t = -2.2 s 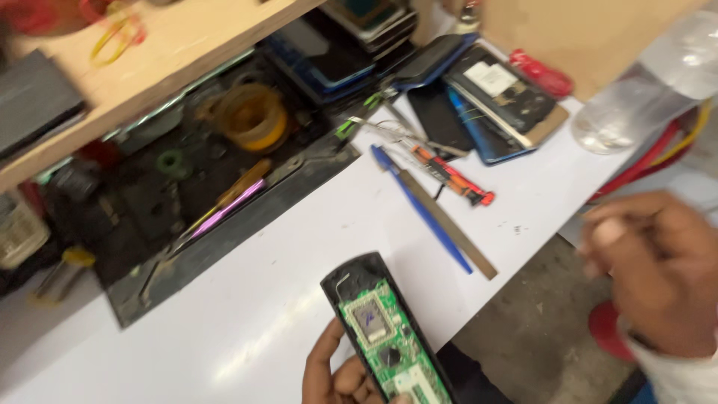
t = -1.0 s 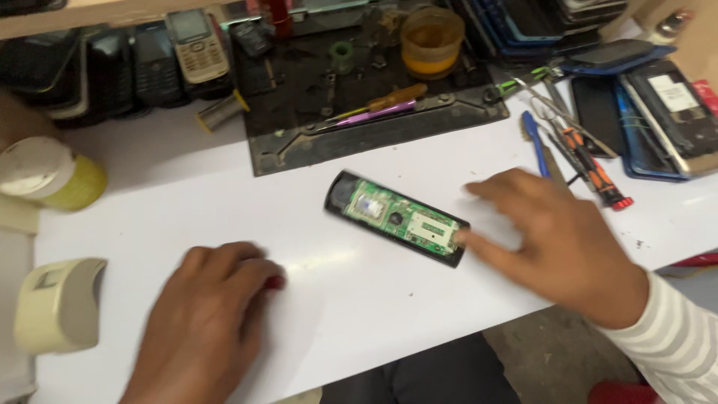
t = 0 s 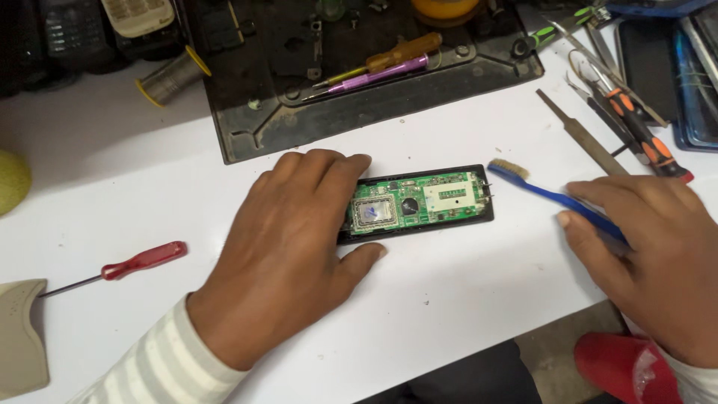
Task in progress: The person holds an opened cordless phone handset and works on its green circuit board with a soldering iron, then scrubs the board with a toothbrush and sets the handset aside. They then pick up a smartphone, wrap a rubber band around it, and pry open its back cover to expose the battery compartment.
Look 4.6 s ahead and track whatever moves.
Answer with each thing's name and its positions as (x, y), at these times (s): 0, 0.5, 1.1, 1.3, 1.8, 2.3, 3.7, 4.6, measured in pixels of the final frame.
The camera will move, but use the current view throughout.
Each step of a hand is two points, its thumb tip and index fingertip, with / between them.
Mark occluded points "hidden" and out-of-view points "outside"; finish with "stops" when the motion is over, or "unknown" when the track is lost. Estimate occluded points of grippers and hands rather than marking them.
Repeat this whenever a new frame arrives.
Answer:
opened black cordless handset with green circuit board: (406, 205) (387, 184) (385, 183) (383, 180) (378, 182) (381, 182) stops
blue toothbrush: (569, 203) (612, 184) (556, 192) (542, 198) (473, 198) (545, 194) (437, 153) (513, 146)
left hand: (371, 252)/(362, 163) (334, 233)/(331, 166) (335, 232)/(329, 154) (329, 229)/(326, 163) (329, 226)/(329, 171) (333, 228)/(334, 172) (333, 231)/(330, 168) (344, 232)/(337, 170)
right hand: (575, 212)/(584, 188) (601, 192)/(597, 177) (570, 211)/(561, 181) (565, 214)/(556, 188) (482, 215)/(470, 189) (549, 215)/(542, 190) (438, 171)/(419, 150) (522, 157)/(523, 138)

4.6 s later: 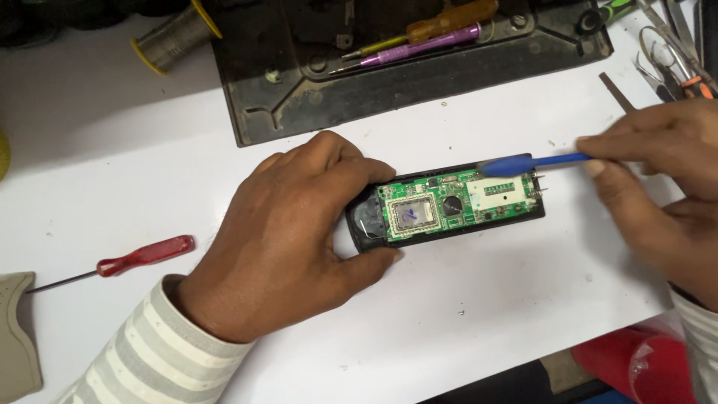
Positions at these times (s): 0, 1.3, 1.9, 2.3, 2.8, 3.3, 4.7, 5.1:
opened black cordless handset with green circuit board: (445, 203) (443, 133) (432, 124) (430, 124) (433, 121) (435, 123) (437, 168) (438, 169)
blue toothbrush: (583, 157) (578, 51) (566, 52) (583, 50) (571, 57) (581, 49) (566, 87) (565, 90)
left hand: (390, 259)/(386, 185) (401, 172)/(357, 117) (372, 112)/(352, 112) (369, 112)/(351, 113) (371, 106)/(352, 112) (387, 160)/(353, 109) (398, 225)/(364, 160) (400, 225)/(366, 161)
right hand: (596, 171)/(598, 148) (545, 61)/(558, 56) (538, 54)/(541, 51) (568, 46)/(557, 35) (556, 54)/(544, 40) (565, 44)/(557, 25) (563, 77)/(604, 71) (558, 82)/(587, 63)

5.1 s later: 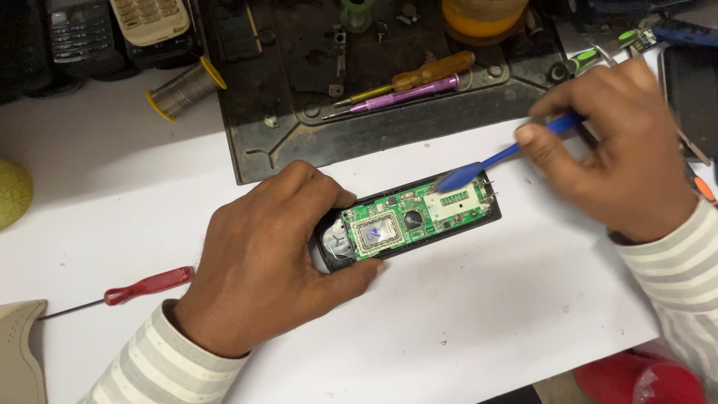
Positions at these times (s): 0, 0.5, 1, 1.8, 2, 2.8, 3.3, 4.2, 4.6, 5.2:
blue toothbrush: (527, 144) (506, 148) (506, 149) (493, 174) (513, 158) (549, 143) (514, 161) (534, 150) (519, 159) (489, 177)
left hand: (374, 269)/(343, 211) (371, 264)/(341, 208) (371, 263)/(342, 212) (370, 261)/(341, 210) (372, 260)/(335, 222) (381, 275)/(327, 240) (384, 279)/(328, 240) (387, 281)/(330, 242) (383, 282)/(328, 241) (379, 282)/(326, 242)
right hand: (520, 138)/(546, 121) (502, 142)/(519, 128) (508, 135)/(518, 124) (498, 155)/(513, 155) (525, 137)/(539, 141) (571, 117)/(583, 128) (525, 134)/(544, 146) (573, 120)/(584, 134) (539, 134)/(550, 139) (483, 181)/(510, 149)

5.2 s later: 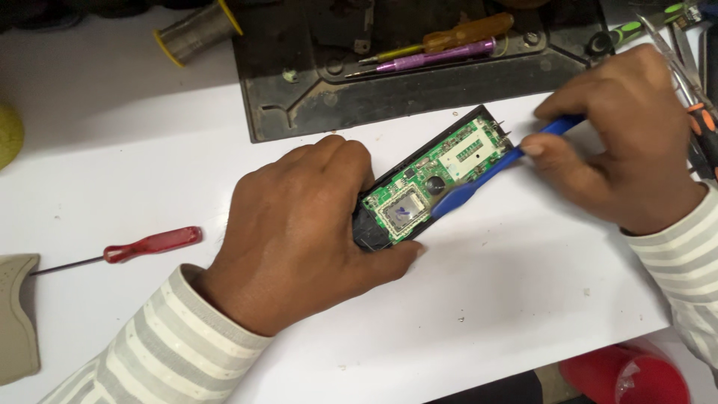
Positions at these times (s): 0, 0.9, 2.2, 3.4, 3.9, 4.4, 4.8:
opened black cordless handset with green circuit board: (433, 182) (413, 175) (425, 182) (426, 184) (398, 194) (399, 199) (397, 203)
blue toothbrush: (523, 148) (451, 132) (534, 89) (540, 92) (527, 126) (520, 148) (507, 161)
left hand: (405, 250)/(353, 203) (389, 243)/(342, 186) (392, 244)/(348, 195) (391, 243)/(348, 194) (337, 217)/(339, 133) (403, 247)/(400, 171) (402, 250)/(400, 174)
right hand: (516, 152)/(549, 119) (454, 137)/(479, 112) (548, 78)/(569, 74) (549, 80)/(574, 77) (525, 118)/(546, 110) (525, 132)/(537, 125) (516, 145)/(527, 138)

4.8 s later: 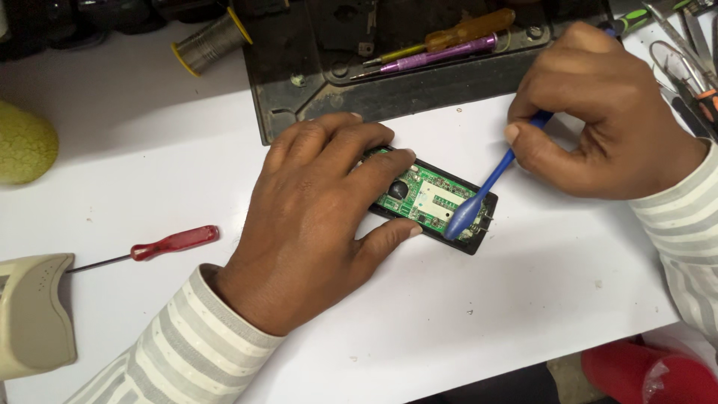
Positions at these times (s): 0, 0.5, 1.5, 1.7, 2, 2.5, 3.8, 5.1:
blue toothbrush: (514, 149) (517, 147) (505, 151) (510, 132) (500, 155) (506, 143) (554, 105) (521, 145)
left hand: (411, 237)/(406, 163) (411, 239)/(406, 165) (412, 237)/(405, 163) (413, 238)/(403, 161) (413, 238)/(404, 162) (414, 240)/(403, 164) (425, 262)/(452, 229) (424, 226)/(414, 162)
right hand: (523, 133)/(534, 125) (524, 131)/(536, 123) (505, 136)/(519, 131) (508, 119)/(525, 113) (492, 149)/(515, 135) (501, 129)/(524, 123) (562, 45)/(569, 82) (508, 108)/(536, 112)

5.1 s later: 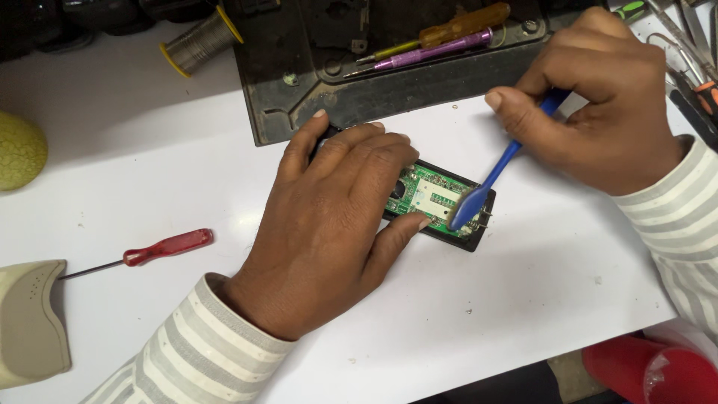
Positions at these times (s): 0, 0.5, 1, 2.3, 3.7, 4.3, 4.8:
blue toothbrush: (521, 139) (512, 145) (515, 138) (498, 107) (499, 117) (481, 141) (480, 140)
left hand: (423, 223)/(411, 158) (423, 222)/(411, 157) (426, 225)/(413, 153) (402, 223)/(389, 134) (408, 221)/(387, 136) (397, 220)/(384, 140) (394, 219)/(382, 141)
right hand: (506, 102)/(535, 105) (498, 105)/(529, 111) (504, 92)/(542, 107) (509, 107)/(529, 97) (498, 114)/(523, 103) (482, 136)/(506, 122) (490, 127)/(514, 120)

